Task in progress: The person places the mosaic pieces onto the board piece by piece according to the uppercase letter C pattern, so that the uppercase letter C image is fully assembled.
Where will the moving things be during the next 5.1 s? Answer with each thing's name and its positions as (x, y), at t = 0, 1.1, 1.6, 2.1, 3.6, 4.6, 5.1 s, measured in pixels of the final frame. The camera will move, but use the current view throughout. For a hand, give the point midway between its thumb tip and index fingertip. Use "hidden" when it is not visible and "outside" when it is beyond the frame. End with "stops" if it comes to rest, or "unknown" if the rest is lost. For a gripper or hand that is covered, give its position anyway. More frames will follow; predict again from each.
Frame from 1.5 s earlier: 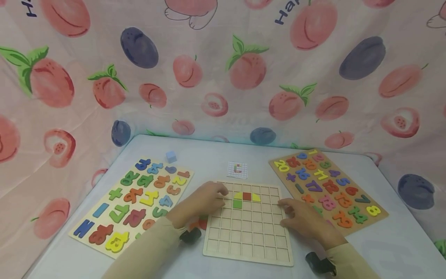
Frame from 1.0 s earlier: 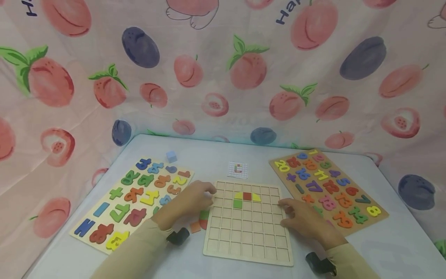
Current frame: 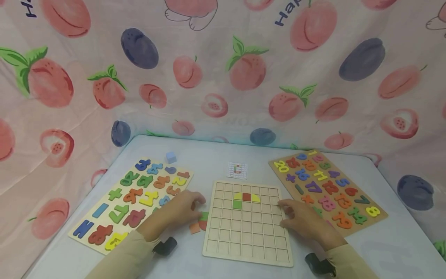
green square mosaic tile: (204, 216) (204, 214) (204, 213) (205, 211) (226, 213) (235, 215) (237, 214)
left hand: (206, 209) (204, 210) (204, 211) (204, 209) (226, 211) (235, 212) (237, 212)

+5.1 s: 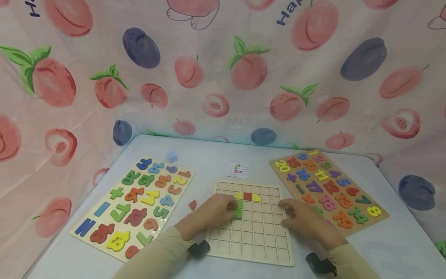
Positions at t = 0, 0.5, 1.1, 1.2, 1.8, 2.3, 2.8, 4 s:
left hand: (238, 212) (238, 212) (236, 211) (237, 211) (238, 211) (237, 210) (236, 208) (226, 202)

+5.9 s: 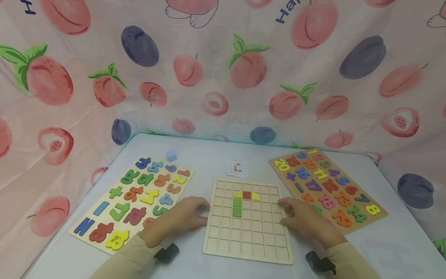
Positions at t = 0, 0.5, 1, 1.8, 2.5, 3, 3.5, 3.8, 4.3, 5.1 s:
red quarter-circle mosaic tile: (204, 219) (203, 218) (202, 215) (202, 213) (203, 211) (207, 211) (220, 214) (226, 215) (231, 219) (235, 222)
left hand: (210, 214) (209, 215) (207, 216) (205, 213) (206, 212) (211, 212) (225, 215) (231, 215) (236, 219) (238, 221)

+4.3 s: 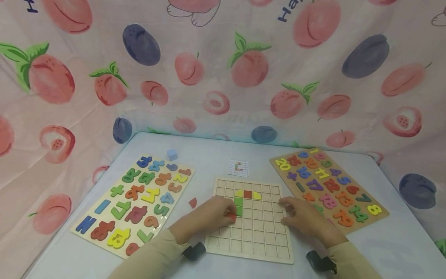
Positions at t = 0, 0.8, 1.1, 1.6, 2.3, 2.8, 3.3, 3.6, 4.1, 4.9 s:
left hand: (237, 218) (239, 220) (239, 219) (240, 219) (240, 219) (240, 219) (229, 211) (218, 209) (206, 212) (203, 219)

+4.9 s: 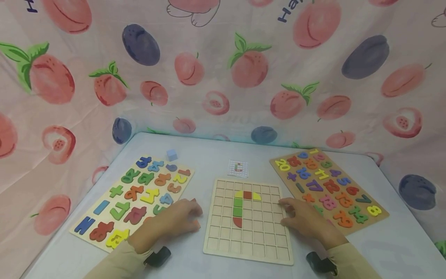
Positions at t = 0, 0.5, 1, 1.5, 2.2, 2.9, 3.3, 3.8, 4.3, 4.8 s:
orange square mosaic tile: (197, 226) (197, 223) (199, 221) (198, 221) (198, 219) (207, 216) (219, 216) (234, 220) (242, 222) (246, 222)
left hand: (202, 219) (202, 220) (204, 218) (201, 219) (200, 219) (208, 213) (222, 215) (235, 218) (244, 221) (247, 221)

